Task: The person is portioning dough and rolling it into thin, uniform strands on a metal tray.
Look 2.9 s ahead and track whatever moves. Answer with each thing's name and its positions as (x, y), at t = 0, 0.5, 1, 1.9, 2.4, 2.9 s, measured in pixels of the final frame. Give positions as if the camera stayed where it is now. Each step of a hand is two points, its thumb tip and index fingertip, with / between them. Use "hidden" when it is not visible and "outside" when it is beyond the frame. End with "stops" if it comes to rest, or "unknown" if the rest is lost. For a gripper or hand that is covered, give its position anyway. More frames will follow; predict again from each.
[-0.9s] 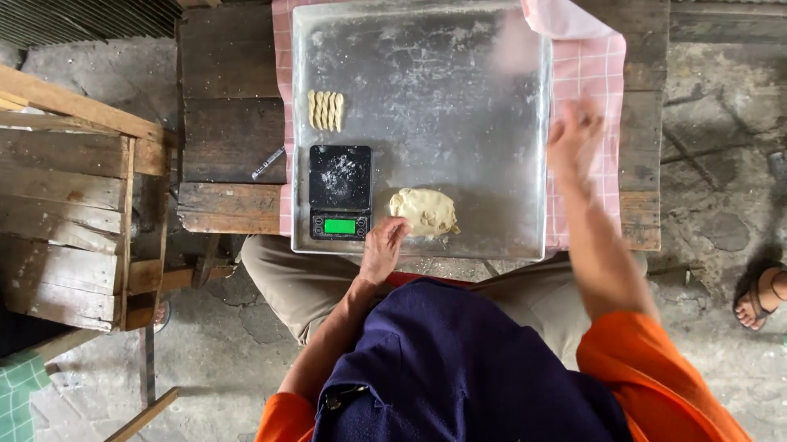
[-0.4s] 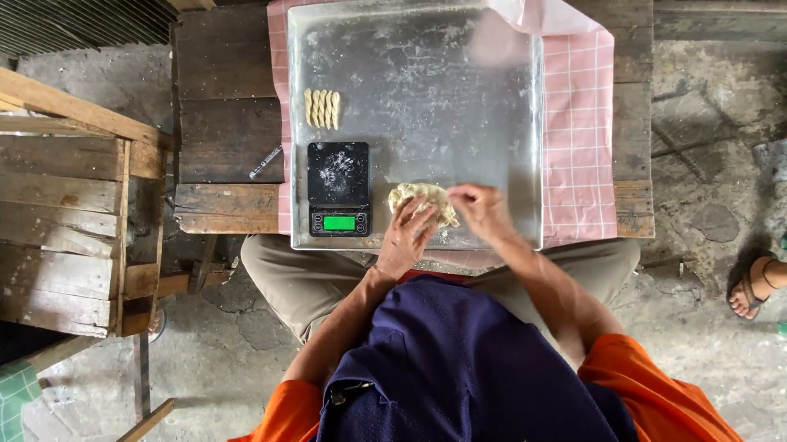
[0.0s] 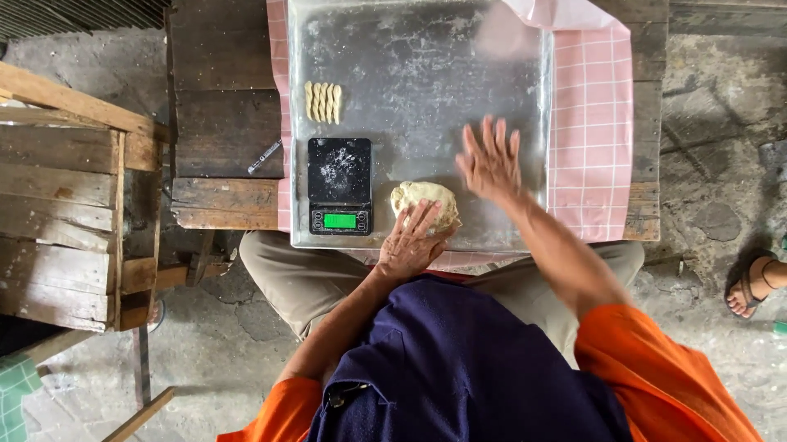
right hand: (459, 155)/(468, 123) (450, 163)/(454, 125) (457, 116)/(461, 75) (452, 173)/(443, 143) (455, 182)/(441, 150) (531, 95)/(540, 60)

